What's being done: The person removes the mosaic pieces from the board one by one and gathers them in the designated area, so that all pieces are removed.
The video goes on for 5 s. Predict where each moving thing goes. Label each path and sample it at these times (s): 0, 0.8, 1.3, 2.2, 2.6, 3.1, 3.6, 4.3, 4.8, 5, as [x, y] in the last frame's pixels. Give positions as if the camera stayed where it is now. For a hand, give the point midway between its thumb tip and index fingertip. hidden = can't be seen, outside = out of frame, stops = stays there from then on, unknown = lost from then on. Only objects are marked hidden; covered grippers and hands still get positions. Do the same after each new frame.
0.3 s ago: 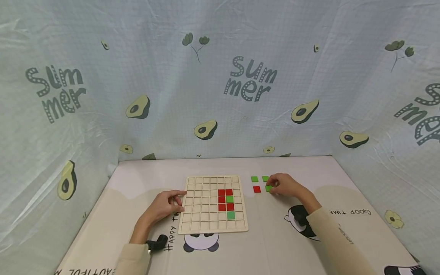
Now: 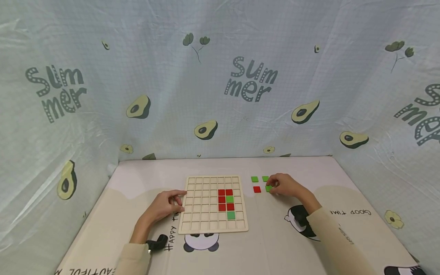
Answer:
right hand: [265, 189] [259, 184] [241, 185] [222, 190] [220, 191] stops

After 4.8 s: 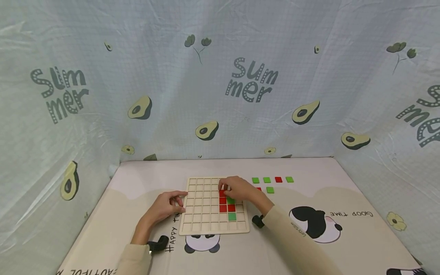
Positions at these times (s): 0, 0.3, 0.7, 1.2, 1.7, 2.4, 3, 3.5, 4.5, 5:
red square mosaic tile: [222, 193] [222, 194] [224, 192] [234, 190] [249, 187] [269, 187] [281, 189] stops
right hand: [218, 192] [218, 191] [219, 190] [230, 188] [246, 185] [267, 184] [279, 185] [280, 186] stops

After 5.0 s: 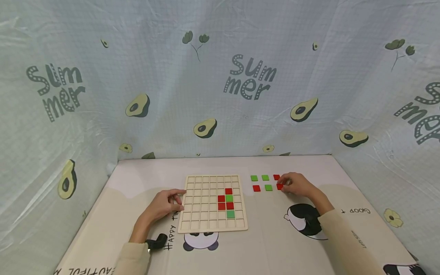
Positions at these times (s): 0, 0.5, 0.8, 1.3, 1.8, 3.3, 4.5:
right hand: [277, 187] [277, 187] [277, 187] [277, 186] [268, 181] [221, 194] [219, 199]

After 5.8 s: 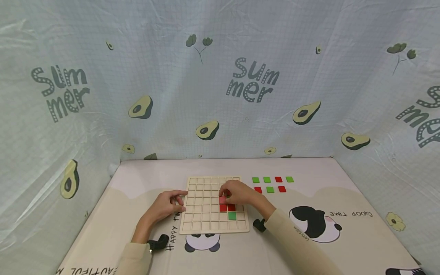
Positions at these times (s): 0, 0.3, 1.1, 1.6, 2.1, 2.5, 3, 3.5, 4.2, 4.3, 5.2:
red square mosaic tile: [223, 200] [223, 199] [223, 199] [223, 200] [223, 200] [224, 197] [232, 193] [245, 190] [265, 188] [269, 187] [293, 188]
right hand: [219, 200] [219, 199] [220, 199] [218, 198] [218, 197] [220, 194] [228, 190] [241, 187] [262, 185] [266, 184] [289, 185]

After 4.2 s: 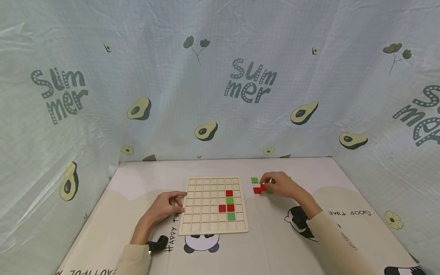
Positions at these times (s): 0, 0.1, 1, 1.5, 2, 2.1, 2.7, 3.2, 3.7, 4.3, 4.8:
red square mosaic tile: [263, 188] [267, 187] [292, 188] [294, 188] [293, 188] [293, 188] [293, 188] [292, 188] [293, 188] hidden hidden
right hand: [261, 185] [265, 184] [288, 185] [290, 186] [290, 187] [290, 187] [289, 189] [289, 189] [287, 189] [271, 186] [255, 187]

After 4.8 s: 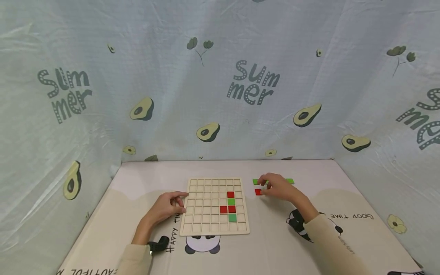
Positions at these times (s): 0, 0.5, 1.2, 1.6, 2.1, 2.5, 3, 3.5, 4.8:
right hand: [257, 189] [239, 193] [221, 206] [219, 210] [219, 211] [219, 211] [219, 211] [219, 211] [222, 205]

